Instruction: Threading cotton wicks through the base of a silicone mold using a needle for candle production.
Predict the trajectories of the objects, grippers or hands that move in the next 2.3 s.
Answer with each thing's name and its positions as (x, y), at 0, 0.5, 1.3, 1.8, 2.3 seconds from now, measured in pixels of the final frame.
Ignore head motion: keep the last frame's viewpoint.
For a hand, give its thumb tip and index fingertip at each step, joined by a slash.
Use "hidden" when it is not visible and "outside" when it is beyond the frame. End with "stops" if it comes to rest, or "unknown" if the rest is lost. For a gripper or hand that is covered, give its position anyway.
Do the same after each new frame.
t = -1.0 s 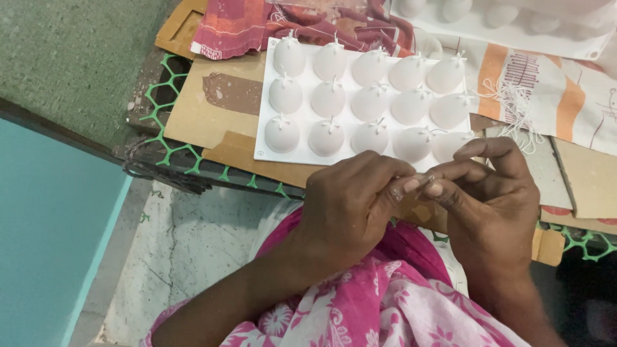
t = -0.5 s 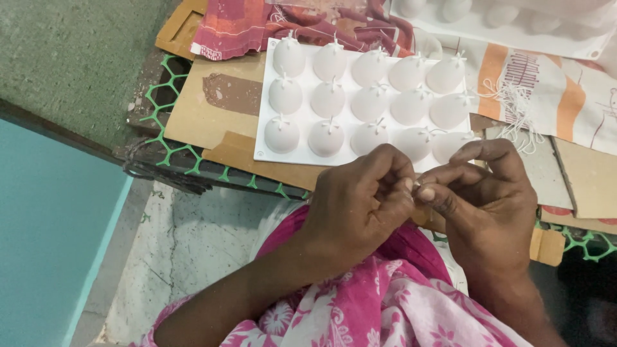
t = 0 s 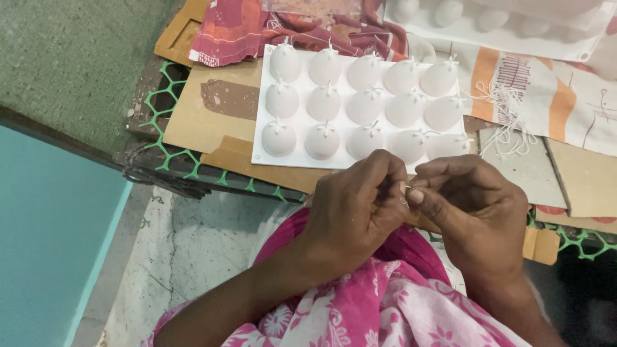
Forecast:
thin metal needle with cotton wick: (408, 187) (443, 160) (403, 129) (397, 128) (379, 136)
left hand: (407, 190)/(395, 177) (289, 117)/(283, 109) (357, 142)/(359, 129) (362, 138)/(361, 127) (373, 140)/(367, 128)
right hand: (416, 193)/(428, 171) (495, 145)/(501, 144) (445, 112)/(463, 120) (434, 116)/(454, 120) (395, 133)/(399, 120)

